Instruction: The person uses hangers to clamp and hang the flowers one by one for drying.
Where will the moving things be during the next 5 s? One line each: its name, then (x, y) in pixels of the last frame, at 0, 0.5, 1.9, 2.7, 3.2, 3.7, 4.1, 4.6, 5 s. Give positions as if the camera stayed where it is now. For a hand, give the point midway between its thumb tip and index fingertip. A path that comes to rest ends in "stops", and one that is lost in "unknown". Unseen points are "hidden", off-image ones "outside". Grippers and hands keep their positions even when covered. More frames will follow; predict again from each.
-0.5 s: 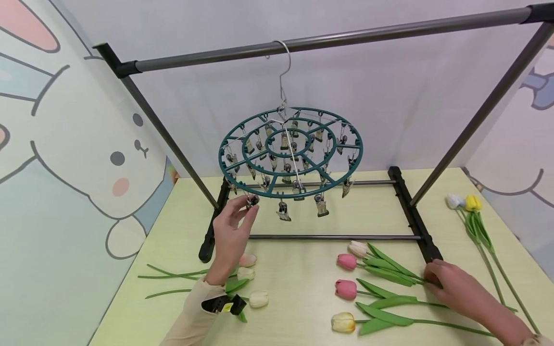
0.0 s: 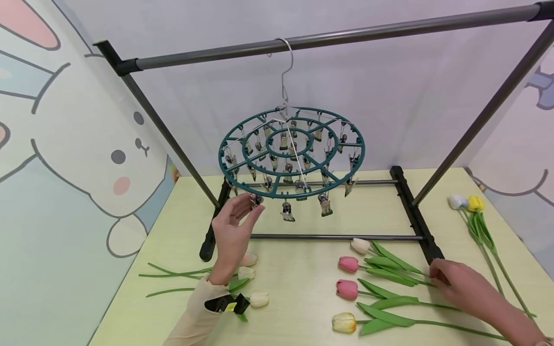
pale pink tulip: (419, 272) (421, 262) (419, 250) (409, 251) (398, 254) (389, 255) (377, 253) (362, 252) (350, 251)
left hand: (256, 205) (255, 207) (261, 213) (273, 220) (290, 221) (314, 225) (331, 230) (354, 243) (361, 247)
right hand: (436, 286) (444, 277) (450, 261) (436, 260) (422, 257) (414, 252) (395, 247) (380, 255) (367, 256)

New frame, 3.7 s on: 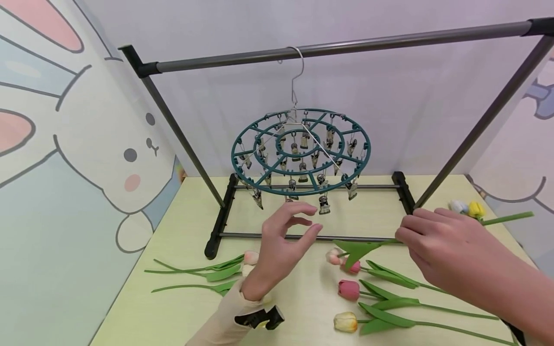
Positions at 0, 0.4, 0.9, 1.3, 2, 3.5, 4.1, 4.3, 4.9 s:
pale pink tulip: (390, 241) (379, 242) (365, 242) (354, 240) (336, 228) (302, 219) stops
left hand: (319, 221) (336, 225) (357, 238) (364, 242) (341, 233) (306, 221) (303, 219) (303, 218) (298, 216)
right hand: (413, 245) (396, 242) (381, 250) (369, 251) unknown

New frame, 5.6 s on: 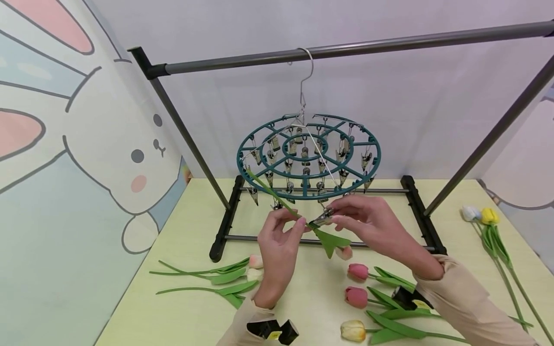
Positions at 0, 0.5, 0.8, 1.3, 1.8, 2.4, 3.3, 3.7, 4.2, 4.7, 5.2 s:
pale pink tulip: (306, 222) (305, 221) (305, 221) (305, 221) (302, 222) (304, 221) (309, 218) (287, 214) stops
left hand: (302, 220) (303, 220) (303, 219) (302, 218) (297, 218) (299, 221) (338, 232) (350, 222) (354, 209) stops
right hand: (333, 216) (330, 216) (328, 217) (325, 219) (320, 221) (324, 221) (351, 214) (370, 216) (393, 226) (404, 239) (420, 261)

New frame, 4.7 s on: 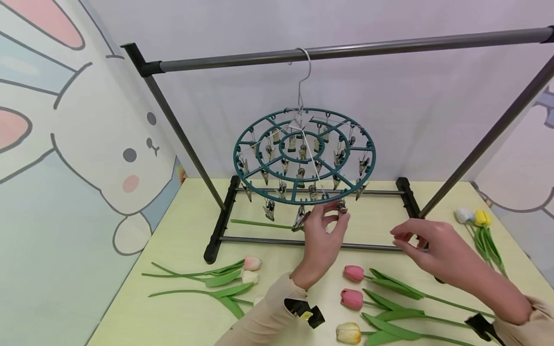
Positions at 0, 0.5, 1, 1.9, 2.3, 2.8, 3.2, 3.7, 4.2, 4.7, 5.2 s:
deep pink tulip: (426, 295) (426, 295) (426, 295) (426, 295) (427, 294) (431, 296) (430, 284) (429, 270) (436, 269) (435, 264) (427, 258)
left hand: (347, 210) (344, 212) (341, 212) (341, 213) (340, 214) (335, 217) stops
right hand: (397, 245) (411, 267) (429, 289) (447, 306) (457, 304) (458, 310) (459, 299) (460, 284) (470, 281) (471, 272) (462, 265)

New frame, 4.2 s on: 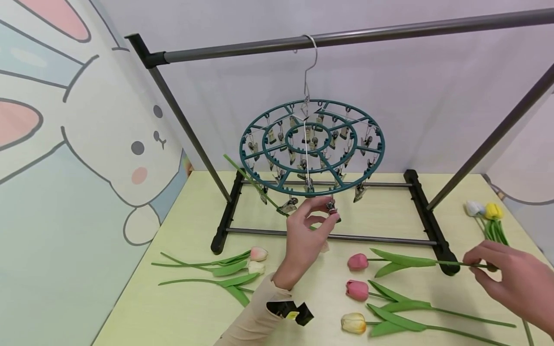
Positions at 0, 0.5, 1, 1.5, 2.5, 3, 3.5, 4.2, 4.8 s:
deep pink tulip: (441, 262) (440, 257) (431, 251) (420, 248) (401, 239) (393, 237) (382, 239) (371, 241) (352, 233)
left hand: (337, 209) (338, 210) (337, 210) (337, 210) (334, 211) (338, 216) (356, 224) (375, 238) (358, 235)
right hand: (477, 275) (478, 266) (469, 258) (456, 256) (433, 241) (421, 237) (407, 238) (389, 237) unknown

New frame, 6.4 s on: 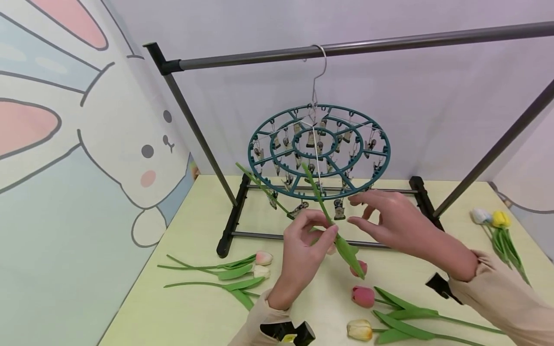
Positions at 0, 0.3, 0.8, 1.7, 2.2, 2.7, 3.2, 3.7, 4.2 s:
deep pink tulip: (331, 224) (330, 223) (326, 222) (324, 220) (324, 220) (324, 219) (324, 219) (320, 221) (314, 221)
left hand: (335, 226) (334, 226) (331, 224) (326, 220) (324, 219) (324, 218) (324, 219) (321, 221) (314, 223)
right hand: (351, 215) (344, 214) (338, 212) (351, 209) (351, 216) (346, 219) (345, 219) (340, 217) (339, 218)

